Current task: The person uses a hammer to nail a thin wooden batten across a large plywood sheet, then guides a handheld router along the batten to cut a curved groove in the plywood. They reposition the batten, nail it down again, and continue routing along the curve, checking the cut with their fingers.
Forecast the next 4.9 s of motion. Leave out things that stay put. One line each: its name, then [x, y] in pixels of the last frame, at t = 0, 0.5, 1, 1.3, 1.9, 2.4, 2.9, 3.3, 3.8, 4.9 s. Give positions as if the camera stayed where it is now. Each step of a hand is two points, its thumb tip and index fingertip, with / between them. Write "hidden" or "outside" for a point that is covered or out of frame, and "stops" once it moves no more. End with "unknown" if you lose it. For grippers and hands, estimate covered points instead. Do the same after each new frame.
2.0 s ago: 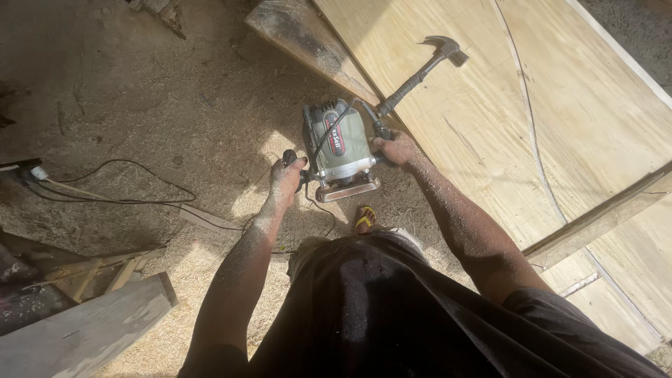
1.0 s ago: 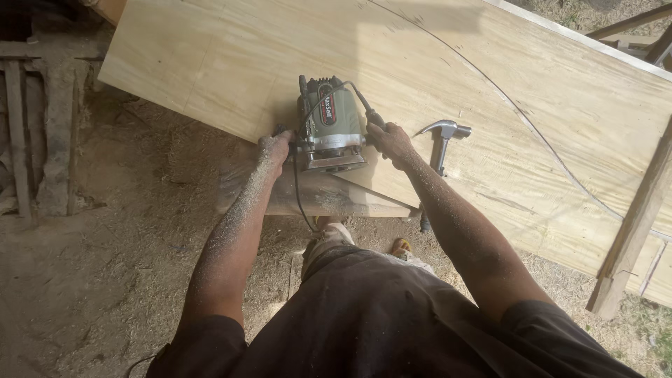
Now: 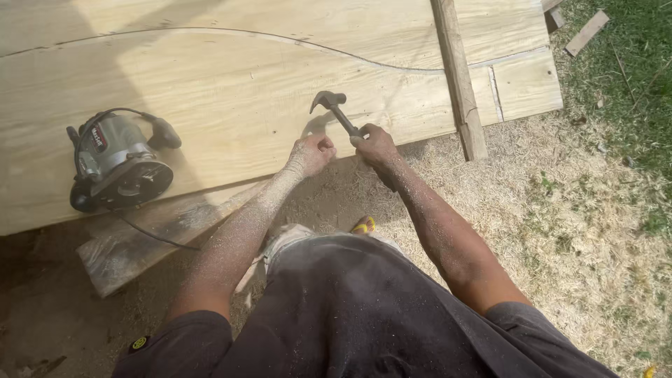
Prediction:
claw hammer with black grip: [354, 132] [535, 155] [542, 164] [535, 141] [516, 135] [480, 113] [435, 147] [528, 109] [450, 175] [438, 168]
thin wooden batten: [456, 63] [456, 63] [445, 50] [437, 48] [462, 65] [388, 78] [360, 91] [369, 110] [363, 129] [372, 186]
left hand: [332, 151]/[328, 148] [453, 158]/[436, 161] [474, 147]/[432, 147] [454, 153]/[423, 145] [484, 137]/[483, 138] [411, 153]/[416, 139] [384, 164]/[377, 163] [400, 171]/[390, 168] [399, 187]/[391, 185] [410, 247]/[396, 240]
right hand: [353, 140]/[358, 139] [511, 158]/[513, 160] [520, 170]/[522, 172] [511, 146]/[506, 151] [492, 140]/[490, 142] [458, 109]/[455, 124] [413, 141]/[421, 149] [499, 102]/[476, 120] [428, 168]/[434, 171] [419, 158]/[419, 162]

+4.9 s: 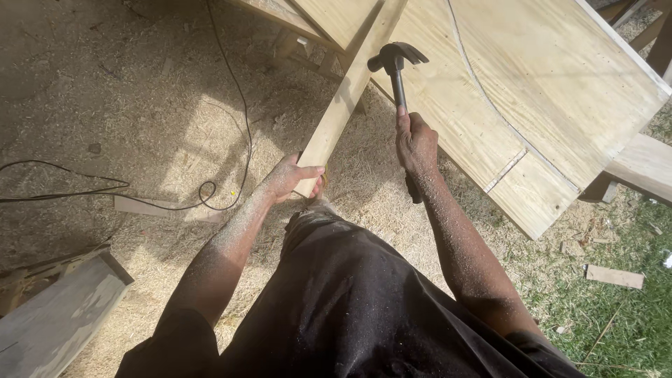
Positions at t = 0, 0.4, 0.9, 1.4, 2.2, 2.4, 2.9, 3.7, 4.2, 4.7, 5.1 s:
claw hammer with black grip: [403, 113] [385, 73] [378, 60] [388, 19] [403, 63] [429, 85] [477, 149] [452, 144] [451, 150] stops
thin wooden batten: [352, 86] [318, 104] [302, 110] [304, 93] [328, 43] [363, 25] [454, 62] [460, 66] [452, 70] stops
left hand: [321, 171]/[320, 163] [288, 172]/[273, 167] [274, 187]/[272, 171] [263, 178]/[245, 156] [300, 145]/[272, 118] [322, 109]/[303, 72] [383, 124]/[386, 96] [406, 134]/[396, 112] [405, 138]/[393, 110] [408, 133]/[397, 106] [410, 128]/[401, 102]
right hand: [403, 110]/[400, 128] [381, 61]/[387, 89] [374, 49]/[381, 77] [388, 13]/[386, 38] [402, 53]/[402, 82] [430, 72]/[425, 98] [481, 141]/[467, 159] [452, 140]/[449, 157] [448, 144]/[447, 158] stops

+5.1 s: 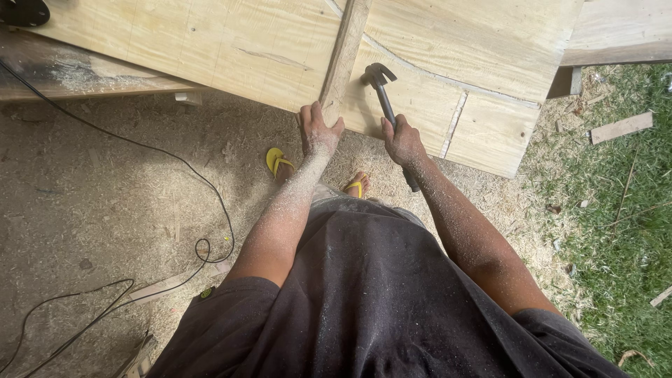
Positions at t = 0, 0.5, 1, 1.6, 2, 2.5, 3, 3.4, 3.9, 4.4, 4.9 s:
claw hammer with black grip: [392, 122] [392, 123] [393, 123] [393, 121] [377, 128] [401, 118] [381, 128] [400, 113] [402, 111] [411, 105] [411, 102]
thin wooden batten: [350, 38] [353, 37] [352, 37] [352, 37] [354, 34] [353, 33] [356, 21] [348, 47] [351, 44] [349, 50] [348, 51]
left hand: [341, 119]/[318, 99] [341, 119]/[318, 100] [341, 120]/[318, 101] [342, 120]/[319, 101] [342, 122]/[319, 101] [343, 121]/[320, 102] [341, 122]/[321, 103] [338, 102]/[311, 78] [365, 57]/[339, 26] [359, 63]/[338, 33] [360, 62]/[337, 30]
right hand: [383, 120]/[392, 129] [384, 121]/[392, 129] [384, 121]/[392, 130] [386, 118]/[393, 130] [375, 134]/[382, 139] [396, 137]/[395, 126] [376, 131]/[388, 137] [397, 115]/[404, 129] [400, 110]/[408, 129] [410, 94]/[403, 120] [409, 92]/[403, 118]

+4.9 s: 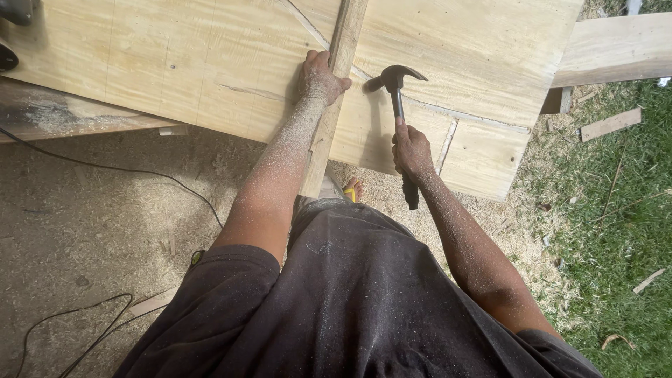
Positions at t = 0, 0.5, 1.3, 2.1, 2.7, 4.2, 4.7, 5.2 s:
claw hammer with black grip: [402, 128] [401, 129] [402, 128] outside [412, 53] [477, 124] stops
thin wooden batten: [337, 73] [337, 75] [337, 73] [346, 49] [340, 60] [343, 50] stops
left hand: [350, 84]/[325, 52] [350, 85]/[325, 53] [352, 83]/[327, 50] [346, 78]/[335, 35] [350, 85]/[335, 35] [317, 157]/[289, 133] [167, 159]/[142, 153] [42, 108]/[49, 120]
right hand: [400, 119]/[394, 142] [397, 120]/[394, 142] [398, 119]/[394, 141] outside/[435, 3] [409, 48]/[412, 74] [380, 99]/[394, 89] [183, 96]/[207, 93] outside/[104, 20]

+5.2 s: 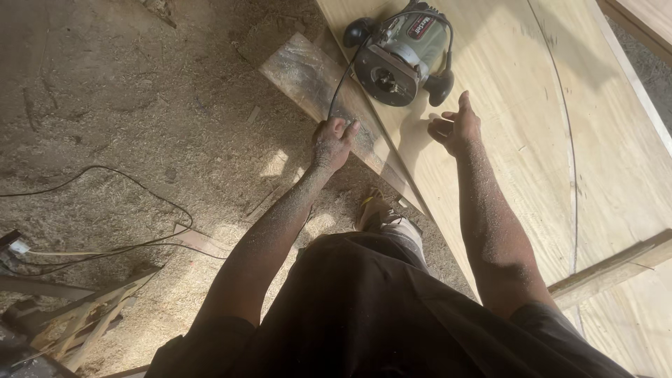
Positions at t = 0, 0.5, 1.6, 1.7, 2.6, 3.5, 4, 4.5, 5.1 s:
grey-green electric router: [403, 55] [405, 59] [448, 331] [448, 371] outside [588, 324] [585, 318] [583, 313] [584, 321]
left hand: [356, 123]/[341, 122] [360, 27]/[349, 41] [410, 283]/[441, 270] [407, 319]/[437, 306] [485, 361]/[494, 342] [526, 328]/[518, 308] [521, 318]/[511, 300] [519, 316]/[507, 294] [523, 319]/[510, 301]
right hand: [467, 88]/[441, 112] [440, 81]/[434, 92] [467, 365]/[477, 367] outside outside/[593, 377] [617, 290]/[618, 283] [613, 289]/[621, 285] [614, 284]/[620, 284] [613, 289]/[623, 291]

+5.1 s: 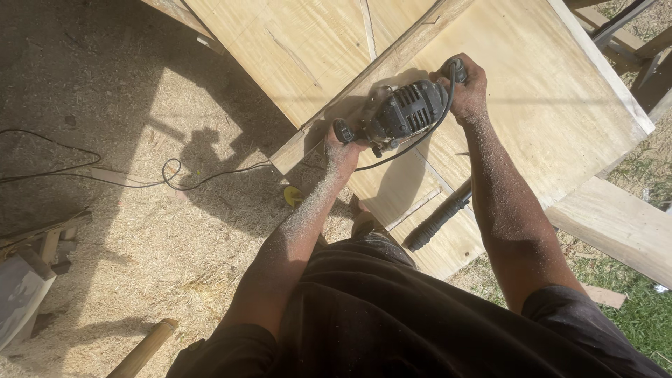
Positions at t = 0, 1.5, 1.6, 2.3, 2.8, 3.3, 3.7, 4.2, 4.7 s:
grey-green electric router: [403, 113] [393, 127] [391, 128] [378, 138] [373, 145] [367, 148] [362, 151] [349, 161] [290, 199]
left hand: [369, 142]/[353, 127] [355, 149]/[335, 125] [353, 152]/[336, 127] [340, 150]/[332, 139] [336, 164]/[325, 147] [334, 160]/[317, 139] [334, 169]/[319, 149] [318, 178]/[304, 163] [258, 206]/[249, 200]
right hand: [435, 74]/[443, 72] [427, 96]/[433, 92] [424, 97]/[431, 94] [407, 108]/[416, 106] [404, 115]/[409, 111] [392, 119]/[399, 117] [387, 121]/[394, 119] [372, 133]/[376, 124] [313, 176]/[321, 167]

